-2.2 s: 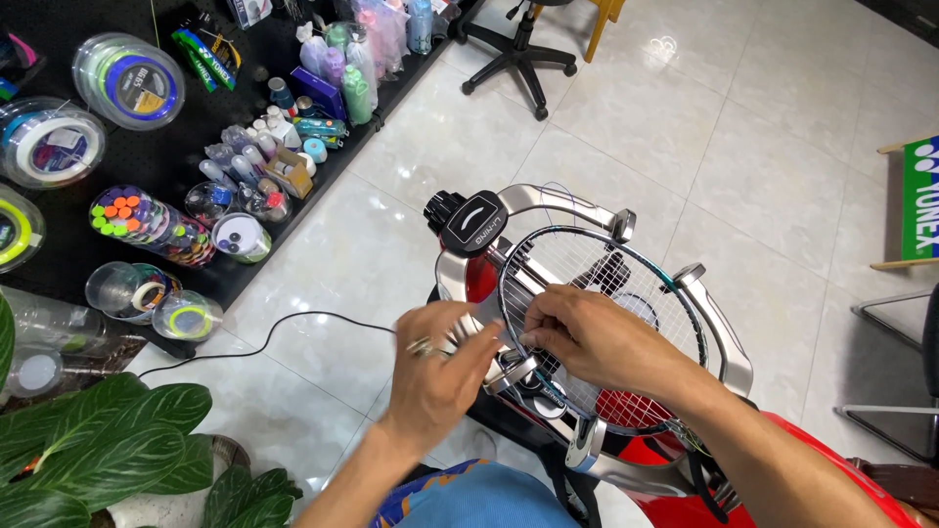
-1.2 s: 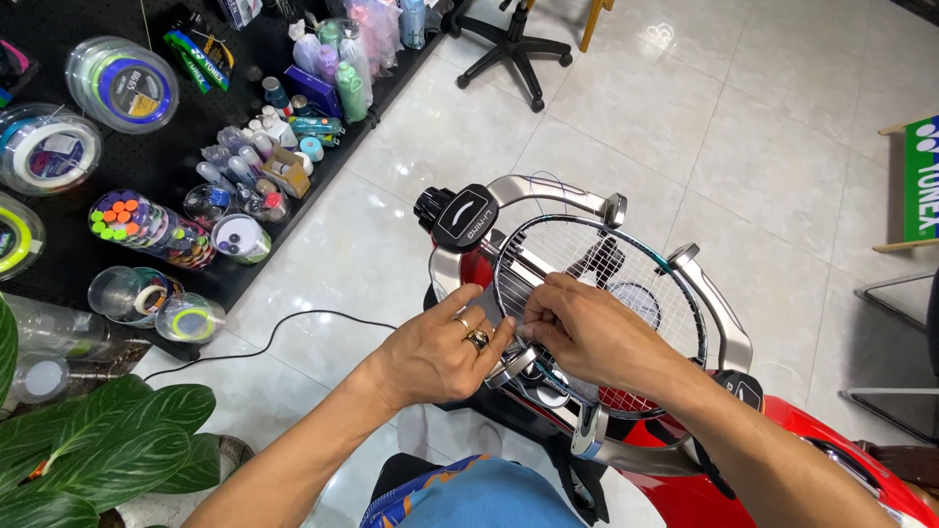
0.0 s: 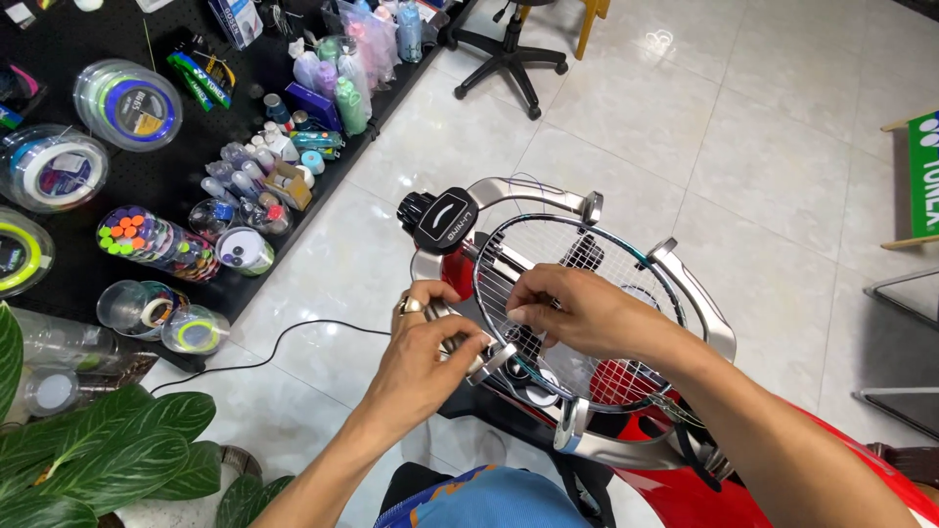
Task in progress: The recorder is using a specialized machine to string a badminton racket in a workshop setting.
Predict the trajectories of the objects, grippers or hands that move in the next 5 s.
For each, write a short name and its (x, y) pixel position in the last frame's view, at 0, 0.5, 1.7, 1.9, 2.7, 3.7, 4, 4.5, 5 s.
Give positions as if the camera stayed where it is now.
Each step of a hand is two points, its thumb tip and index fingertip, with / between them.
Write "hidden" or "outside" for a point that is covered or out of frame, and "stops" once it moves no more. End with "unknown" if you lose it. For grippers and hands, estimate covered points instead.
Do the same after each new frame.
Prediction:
badminton racket: (580, 312) (582, 324) (609, 317) (620, 301) (566, 258) (567, 293) (565, 307) (591, 311) (591, 311)
silver racket mounting turntable: (572, 323) (576, 334) (603, 326) (613, 312) (557, 268) (550, 305) (551, 323) (581, 330) (581, 330)
white racket string: (500, 323) (496, 335) (502, 336) (505, 360) (499, 378) (569, 428) (585, 418) (674, 448) (489, 419)
left hand: (485, 346)/(479, 342) (487, 351)/(483, 346) (474, 378)/(472, 372) (480, 391)/(480, 381) (480, 223)/(493, 220) (472, 210)/(469, 216) (457, 230)/(451, 232) (379, 246)/(378, 258) (277, 454)/(282, 441)
right hand: (509, 317)/(516, 317) (507, 327)/(508, 313) (523, 308)/(530, 295) (542, 348)/(526, 328) (491, 404)/(490, 390) (578, 448)/(569, 453) (598, 437)/(589, 441) (717, 495)/(700, 494) (527, 487)/(520, 468)

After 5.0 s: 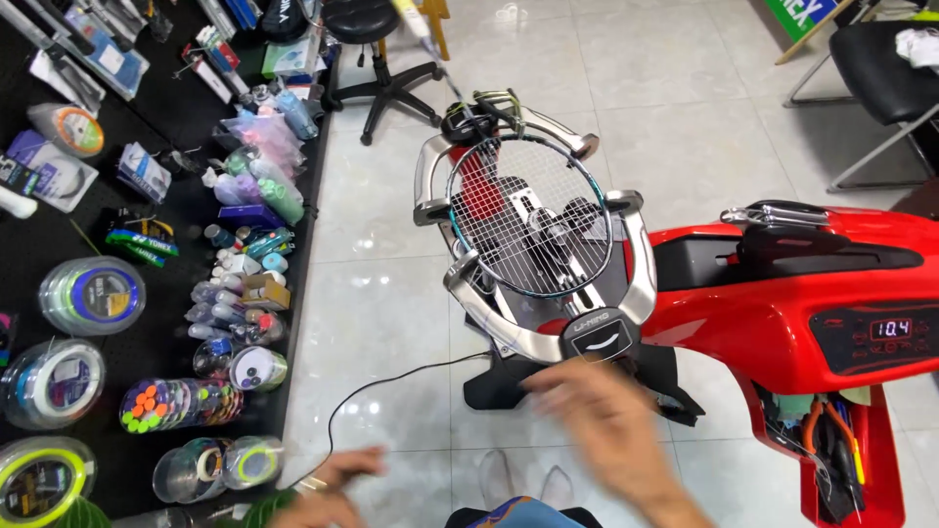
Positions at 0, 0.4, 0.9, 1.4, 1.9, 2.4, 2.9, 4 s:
badminton racket: (530, 216) (530, 216) (530, 216) (537, 220) (531, 224) (509, 247) (489, 249) (511, 249)
silver racket mounting turntable: (534, 235) (534, 235) (534, 235) (536, 228) (534, 229) (519, 245) (506, 247) (523, 249)
white racket string: (506, 359) (511, 377) (676, 394) (746, 352) (756, 306) (659, 286) (661, 276) hidden
left hand: (362, 517)/(360, 504) outside (421, 353)/(419, 324) (503, 275)/(506, 251) (534, 250)/(546, 219) (524, 268)/(522, 231) (516, 266)/(499, 234) (549, 241)/(545, 210)
right hand: (567, 393)/(552, 383) (516, 419)/(505, 425) (724, 424)/(711, 409) (837, 364)/(832, 372) (847, 296)/(848, 306) (845, 258)/(854, 272) (831, 255)/(838, 274) unknown

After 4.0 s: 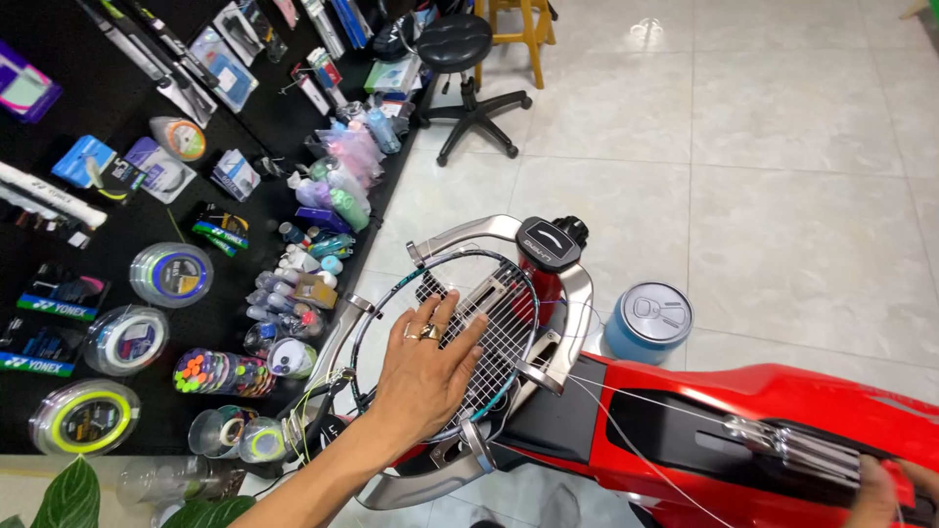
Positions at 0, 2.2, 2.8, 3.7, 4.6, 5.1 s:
badminton racket: (445, 346) (420, 345) stops
silver racket mounting turntable: (445, 356) (421, 355) stops

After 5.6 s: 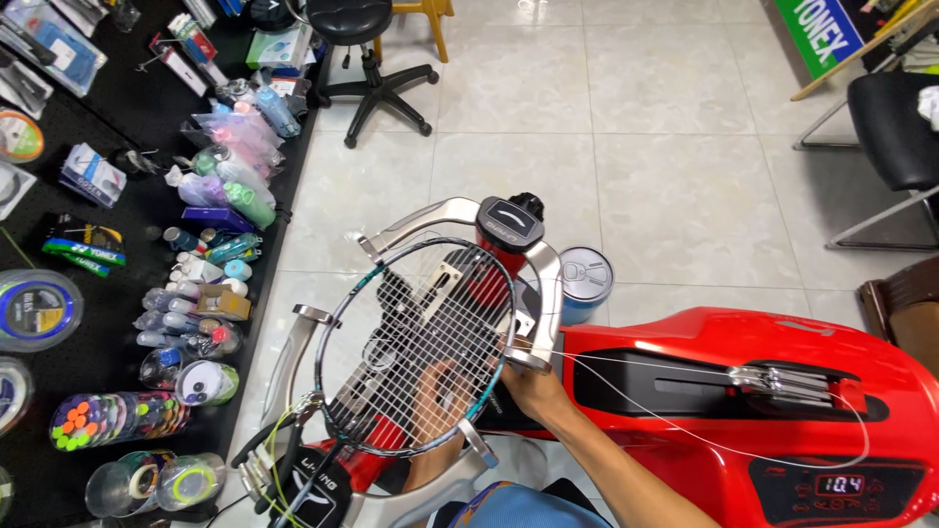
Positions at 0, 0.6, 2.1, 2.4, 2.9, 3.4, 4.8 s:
badminton racket: (417, 346) (417, 346) (430, 328) (432, 322) (432, 324) (410, 344) (402, 333)
silver racket mounting turntable: (412, 358) (412, 358) (436, 337) (435, 333) (442, 337) (423, 357) (408, 349)
white racket string: (653, 365) (653, 365) hidden (552, 275) (549, 297) (525, 393) (441, 440)
left hand: (485, 398)/(454, 371) (438, 476)/(411, 448) (342, 430)/(324, 404) (381, 447)/(370, 436) (328, 437)/(335, 419) (328, 418)/(325, 395) (390, 427)/(389, 381)
right hand: (496, 365)/(496, 349) (851, 424)/(854, 399) unknown

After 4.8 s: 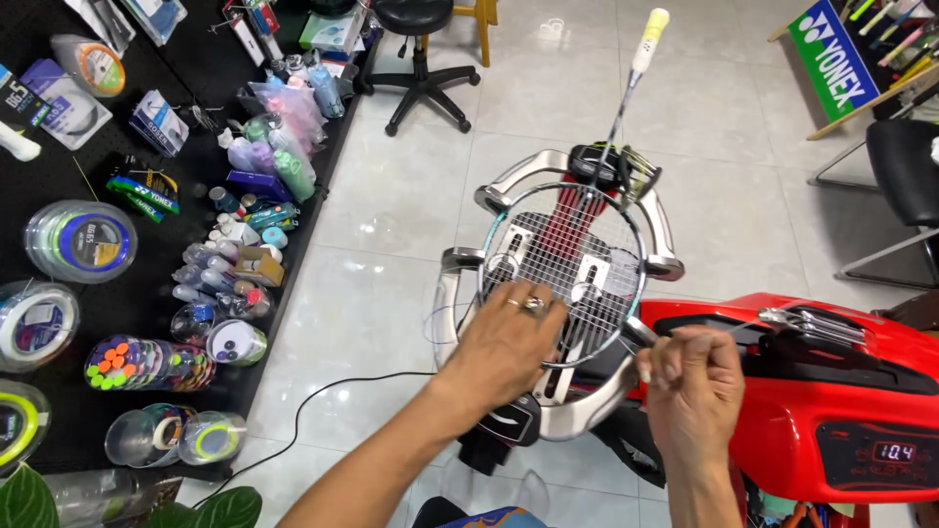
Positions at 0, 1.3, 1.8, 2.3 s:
white racket string: (647, 345) hidden (712, 447) (664, 394)
left hand: (550, 351)/(558, 310) (539, 344)/(541, 341) stops

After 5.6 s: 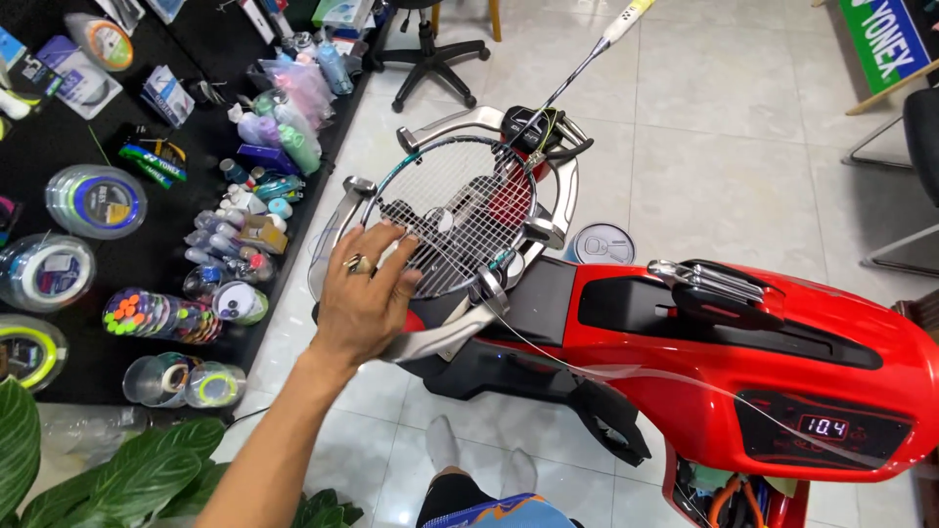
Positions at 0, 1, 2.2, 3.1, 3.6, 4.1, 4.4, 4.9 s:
white racket string: (646, 381) (446, 451) (442, 323) (443, 320) (444, 320) (444, 313) stops
left hand: (418, 273)/(411, 241) (420, 356)/(443, 339) (450, 341)/(441, 328) (452, 342)/(443, 326) (453, 344)/(442, 325) (451, 330)/(438, 315) stops
right hand: (869, 512)/(851, 488) (473, 520)/(452, 505) (455, 340)/(439, 298) (453, 343)/(439, 299) (453, 344)/(440, 294) (446, 344)/(431, 307) stops

